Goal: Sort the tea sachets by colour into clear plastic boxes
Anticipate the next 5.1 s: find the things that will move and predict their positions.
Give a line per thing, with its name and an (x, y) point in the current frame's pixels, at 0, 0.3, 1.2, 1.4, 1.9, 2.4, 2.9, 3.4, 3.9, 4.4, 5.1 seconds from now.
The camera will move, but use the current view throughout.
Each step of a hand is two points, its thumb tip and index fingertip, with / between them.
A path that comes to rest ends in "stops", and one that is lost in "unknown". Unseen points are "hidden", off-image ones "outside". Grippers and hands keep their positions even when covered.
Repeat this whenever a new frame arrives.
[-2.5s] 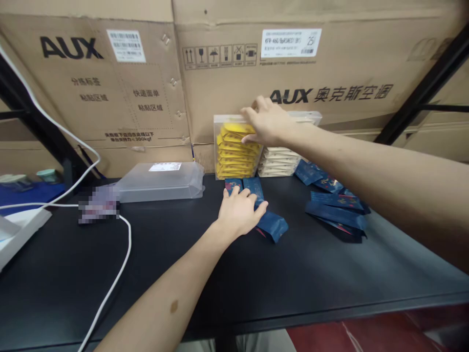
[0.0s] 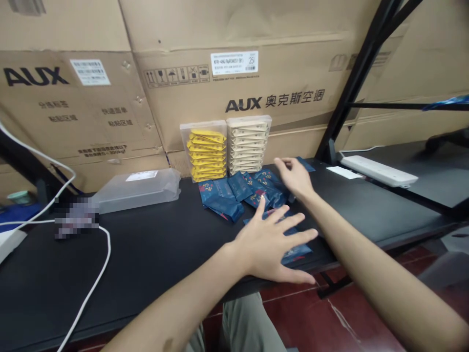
clear plastic box with white label: (137, 190) (137, 190) (137, 190) (137, 190) (137, 190) (135, 189) (139, 199) (142, 211) (144, 212) (142, 212) (149, 211)
small bunch of blue sachets: (221, 198) (221, 198) (208, 191) (205, 190) (202, 192) (200, 194) (200, 194) hidden hidden hidden hidden
stack of blue sachets: (287, 240) (267, 225) (231, 207) (228, 202) (219, 204) (207, 208) (207, 208) hidden hidden hidden hidden
pile of blue sachets: (260, 187) (263, 185) (257, 189) (247, 190) (238, 192) (241, 194) (239, 193) (235, 196) (247, 192) stops
blue tea sachet: hidden hidden hidden hidden hidden (205, 217) (205, 217) (205, 217) (205, 217) (184, 226) (164, 223)
left hand: (311, 280)/(314, 231) (289, 244)/(294, 224) (237, 223)/(223, 193) (233, 219)/(218, 191) (229, 223)/(215, 187) (179, 195)/(171, 175) (158, 208)/(156, 203) (148, 228)/(149, 223) (150, 226)/(152, 219) (147, 224)/(151, 219) (150, 236)/(147, 224)
right hand: (274, 161)/(279, 161) (292, 166)/(300, 162) (268, 182)/(270, 179) (255, 186)/(258, 180) (245, 178)/(246, 178) (253, 176)/(254, 177) (256, 175)/(258, 176) (239, 194)/(240, 182) (222, 209)/(220, 196) (183, 248)/(181, 228) (158, 229)/(151, 221)

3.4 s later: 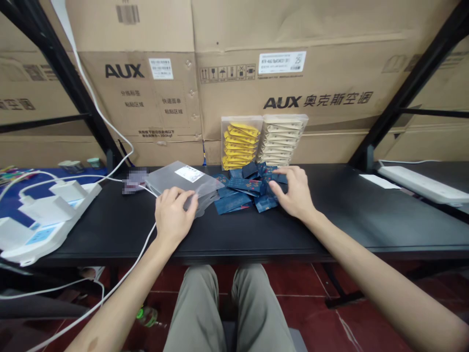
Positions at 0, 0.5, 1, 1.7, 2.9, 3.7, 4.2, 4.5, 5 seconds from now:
pile of blue sachets: (262, 186) (274, 184) stops
blue tea sachet: (233, 202) (233, 202) (216, 203) (198, 199) hidden hidden hidden hidden hidden
blue tea sachet: hidden hidden hidden (243, 198) (243, 198) (243, 198) (233, 209) (231, 212) (233, 207)
right hand: (270, 181)/(272, 172) (252, 193)/(251, 183) (222, 214)/(220, 200) (199, 200)/(193, 193) unknown

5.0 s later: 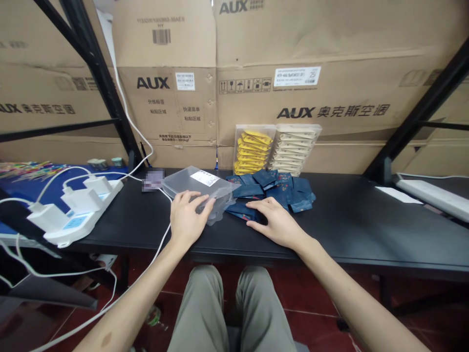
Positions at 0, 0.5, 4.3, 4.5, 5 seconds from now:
blue tea sachet: (244, 211) (250, 203) hidden hidden hidden
right hand: (249, 222)/(245, 206) (254, 211)/(253, 201) unknown

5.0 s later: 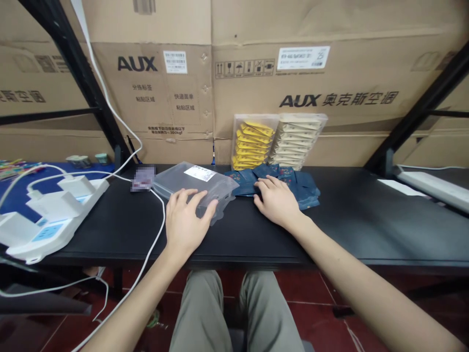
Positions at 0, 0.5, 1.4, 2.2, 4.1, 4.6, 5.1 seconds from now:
blue tea sachet: (248, 189) (245, 198) (240, 199) (217, 201) hidden hidden hidden
left hand: (214, 201)/(206, 193) (214, 202)/(210, 196) (199, 193)/(205, 195) stops
right hand: (257, 193)/(257, 186) (244, 206)/(250, 195) (251, 201)/(245, 188) (221, 209)/(215, 194) (200, 201)/(199, 202) unknown

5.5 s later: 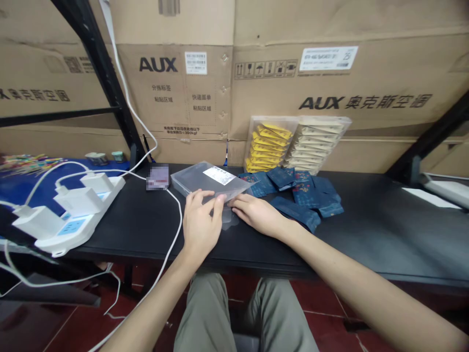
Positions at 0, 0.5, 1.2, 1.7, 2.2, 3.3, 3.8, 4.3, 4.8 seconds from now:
blue tea sachet: (297, 213) (289, 208) (294, 206) (287, 205) (241, 202) hidden hidden hidden hidden
right hand: (235, 210)/(226, 209) (286, 209)/(290, 204) (305, 210)/(302, 199) (300, 216)/(299, 202) (243, 212)/(240, 197) (215, 189)/(213, 185) (210, 185)/(215, 191) (210, 208)/(197, 200) (210, 202)/(199, 194)

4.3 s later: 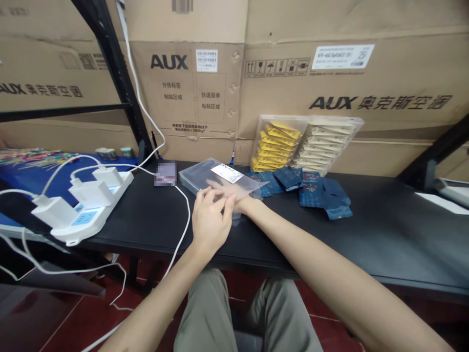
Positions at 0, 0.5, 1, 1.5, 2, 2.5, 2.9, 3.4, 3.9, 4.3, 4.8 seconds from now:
blue tea sachet: (288, 178) (288, 178) (288, 178) (288, 178) (289, 179) (292, 180) (296, 180) (311, 172) (274, 194) (285, 189) (266, 199)
right hand: (216, 206)/(203, 197) (216, 200)/(206, 192) (219, 203)/(208, 196) (222, 203)/(214, 201) (286, 188)/(287, 177) (306, 176)/(304, 175) (322, 172)/(315, 173) (346, 166)/(336, 163) (275, 193)/(264, 180) (289, 188)/(291, 169) (286, 197)/(291, 188)

